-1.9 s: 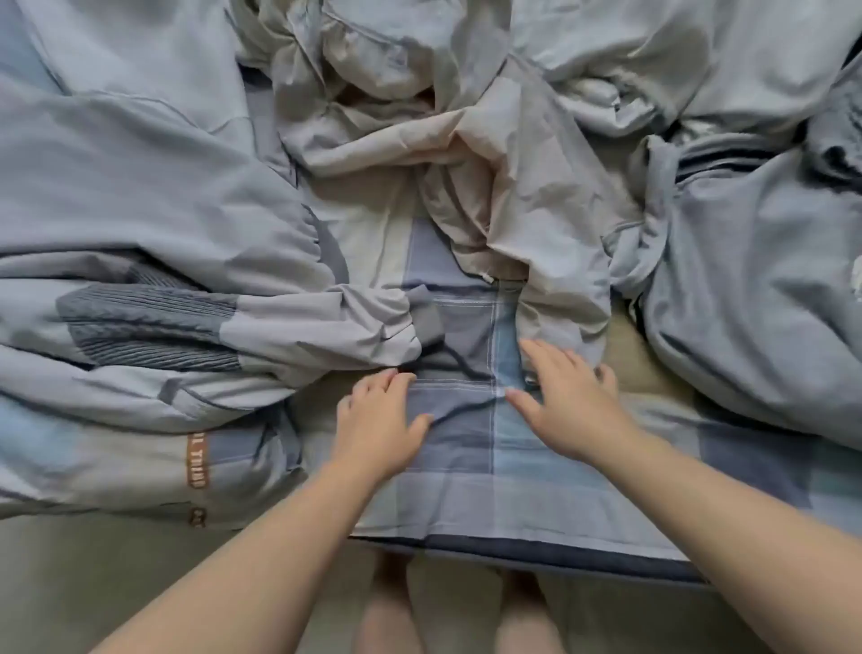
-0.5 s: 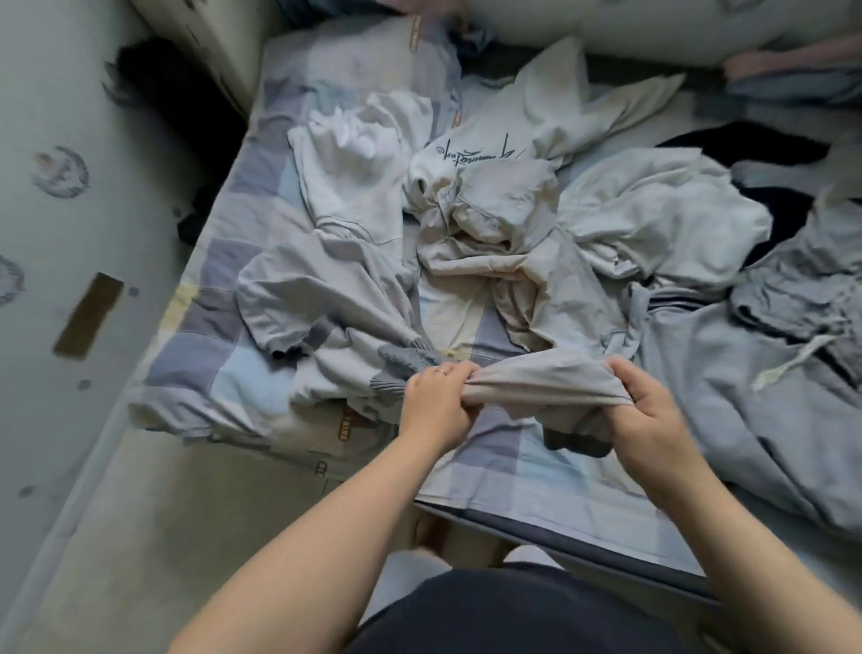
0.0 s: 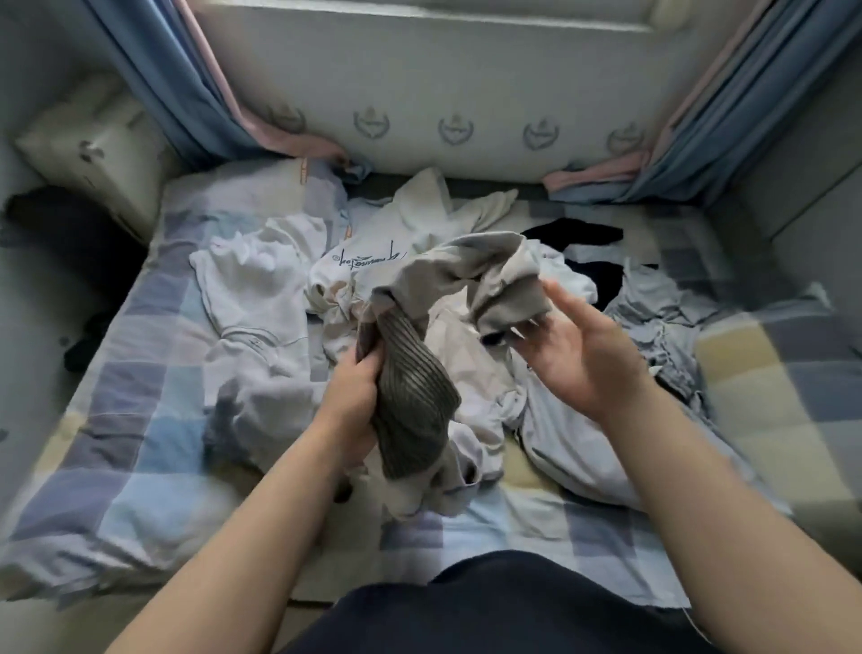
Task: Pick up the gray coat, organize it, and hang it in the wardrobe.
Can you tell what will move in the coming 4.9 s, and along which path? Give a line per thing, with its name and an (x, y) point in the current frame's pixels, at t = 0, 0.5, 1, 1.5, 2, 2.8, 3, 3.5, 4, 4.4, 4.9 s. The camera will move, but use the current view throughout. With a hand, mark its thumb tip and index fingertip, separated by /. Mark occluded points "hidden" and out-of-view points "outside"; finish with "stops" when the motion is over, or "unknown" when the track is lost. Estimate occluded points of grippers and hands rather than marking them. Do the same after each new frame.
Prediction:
gray coat with black lining: (404, 411) (424, 401) (417, 415) (397, 414) (418, 448) (392, 431) (390, 436) (455, 467) (417, 431) (469, 417) (440, 462)
left hand: (390, 345)/(406, 341) (379, 261)/(375, 257) (385, 342)/(401, 320) (353, 312)/(375, 301) (470, 405)/(441, 343) (352, 287)/(404, 295) (340, 306)/(369, 309) (433, 373)/(442, 371) (363, 280)/(350, 251) (535, 458)/(481, 377) (425, 310)/(457, 323)
right hand: (538, 286)/(510, 281) (473, 366)/(478, 385) (422, 284)/(413, 287) (460, 415)/(453, 404) (441, 289)/(428, 304) (460, 419)/(437, 422) (485, 384)/(473, 393) (423, 365)/(445, 344) (490, 400)/(495, 415) (483, 316)/(474, 313) (503, 391)/(508, 334)

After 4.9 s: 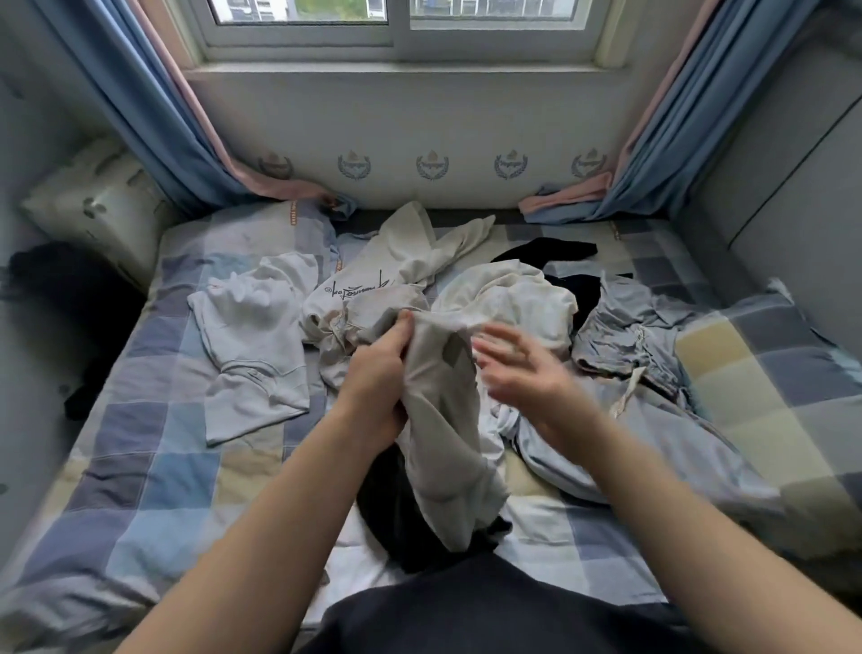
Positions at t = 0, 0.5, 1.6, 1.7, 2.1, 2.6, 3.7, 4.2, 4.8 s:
gray coat with black lining: (434, 452) (421, 433) (430, 442) (432, 445) (471, 482) (447, 475) (514, 450) (455, 467) (496, 480)
left hand: (409, 314)/(437, 323) (369, 312)/(376, 313) (383, 335)/(398, 341) (378, 341)/(376, 349) (456, 418)/(463, 391) (427, 400)/(440, 381) (451, 371)/(454, 386) (427, 352)/(452, 354) (492, 401)/(460, 388)
right hand: (481, 377)/(484, 332) (470, 379)/(476, 399) (487, 443)/(481, 449) (498, 413)/(502, 428) (445, 390)/(466, 401) (476, 450)/(470, 444) (563, 323)/(578, 309) (476, 443)/(474, 441) (517, 387)/(512, 398)

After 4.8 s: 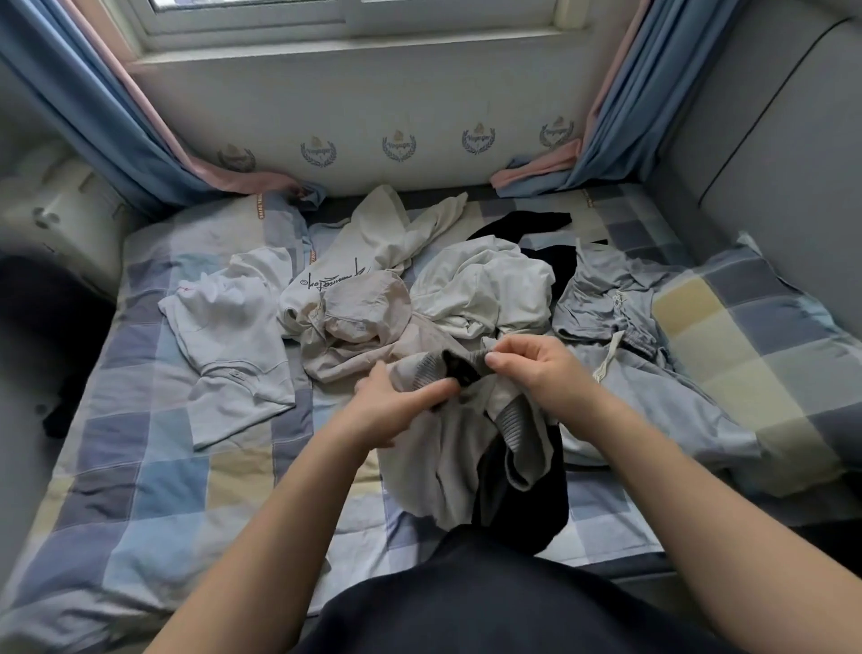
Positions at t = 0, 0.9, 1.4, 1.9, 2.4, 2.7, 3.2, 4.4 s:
gray coat with black lining: (471, 452) (482, 469) (489, 454) (528, 447) outside outside hidden hidden
left hand: (460, 375)/(433, 366) (478, 369)/(479, 385) (439, 367)/(448, 371) (443, 394)/(469, 371) (658, 474)/(653, 485) unknown
right hand: (486, 359)/(481, 371) (487, 386)/(483, 384) (549, 415)/(541, 419) (656, 390)/(629, 367) outside unknown

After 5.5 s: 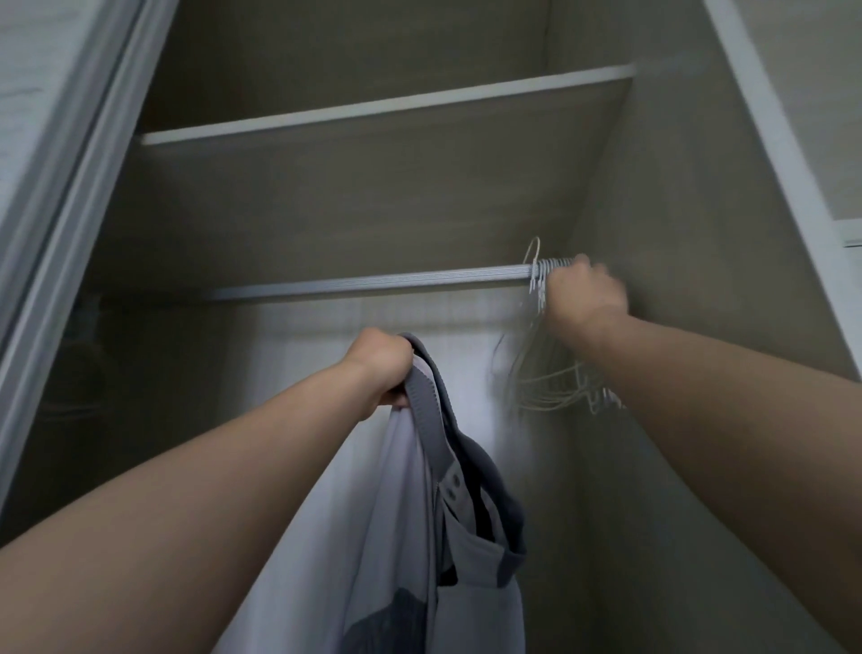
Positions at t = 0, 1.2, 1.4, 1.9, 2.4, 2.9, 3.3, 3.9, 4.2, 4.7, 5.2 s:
gray coat with black lining: (418, 526) outside hidden hidden hidden hidden hidden hidden hidden hidden hidden
left hand: (396, 361)/(417, 363) (410, 543)/(439, 584) outside unknown

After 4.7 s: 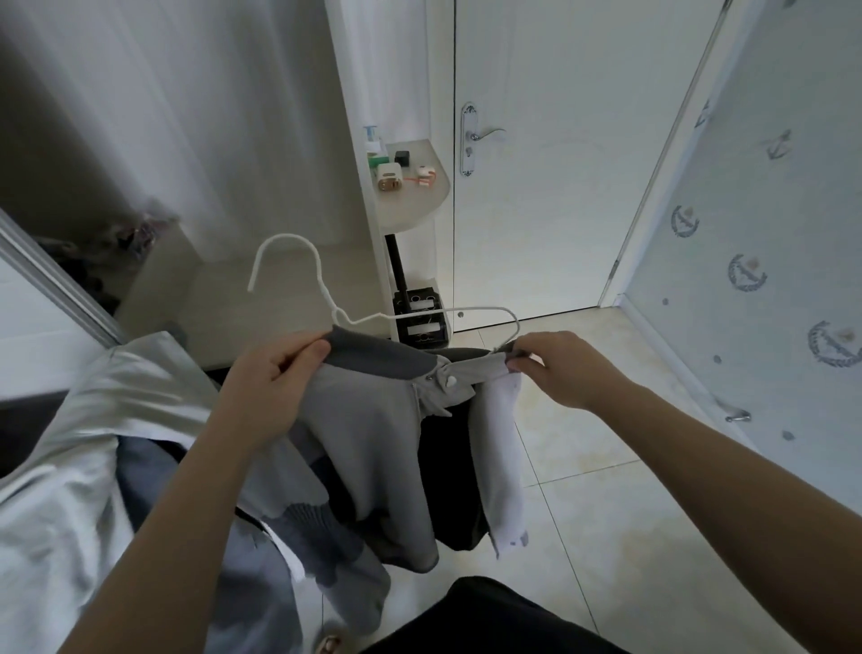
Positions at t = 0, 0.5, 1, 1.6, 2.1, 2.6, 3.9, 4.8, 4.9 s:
gray coat with black lining: (397, 452) (400, 457) (411, 463) (454, 450) (452, 438) (440, 423) (396, 406) (316, 233) (284, 183)
white wire hanger: (357, 328) (348, 330) (423, 351) (442, 308) (466, 299) (418, 276) (353, 274) outside outside
left hand: (324, 342)/(345, 325) (320, 342)/(342, 337) (401, 373)/(413, 371) (400, 325)/(394, 333) (384, 294)/(391, 297) (347, 288)/(362, 278) (281, 292)/(288, 277) (202, 32)/(214, 29) outside
right hand: (514, 357)/(514, 364) (522, 345)/(528, 353) (455, 334)/(472, 338) (443, 312)/(457, 335) (474, 300)/(489, 327) (492, 317)/(486, 308) (536, 275)/(530, 286) (384, 56)/(388, 75) outside/(336, 11)

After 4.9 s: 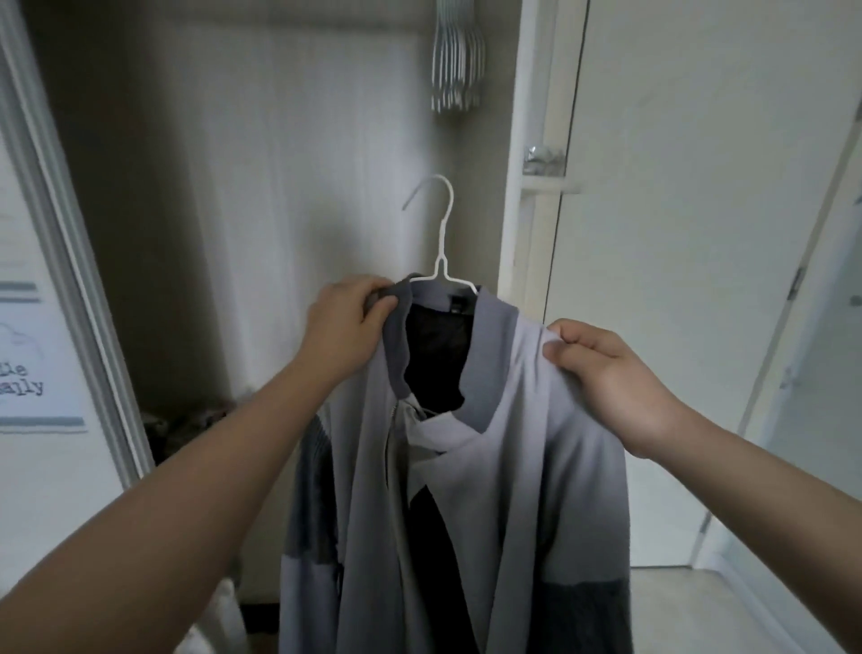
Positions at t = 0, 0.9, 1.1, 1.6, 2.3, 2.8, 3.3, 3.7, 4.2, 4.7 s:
gray coat with black lining: (451, 492) (355, 217) (354, 197) (322, 192) (241, 202) (169, 206) (74, 205) (50, 203) (130, 266) (130, 266)
white wire hanger: (442, 281) (304, 21) (308, 6) (285, 26) (237, 16) (145, 13) (64, 16) (70, 23) (104, 33) hidden
left hand: (389, 300)/(394, 291) (347, 132)/(330, 130) (351, 134)/(333, 124) (301, 144)/(297, 132) (191, 144)/(188, 132) (129, 146)/(130, 131) (76, 137)/(59, 130) (58, 140)/(45, 131) (93, 167)/(45, 109) outside
right hand: (546, 348)/(553, 371) (350, 51)/(344, 57) (339, 28)/(335, 31) (313, 54)/(309, 60) (205, 64)/(225, 64) (130, 72)/(136, 68) (40, 77)/(35, 56) (37, 70)/(32, 45) (109, 133)/(91, 89) outside

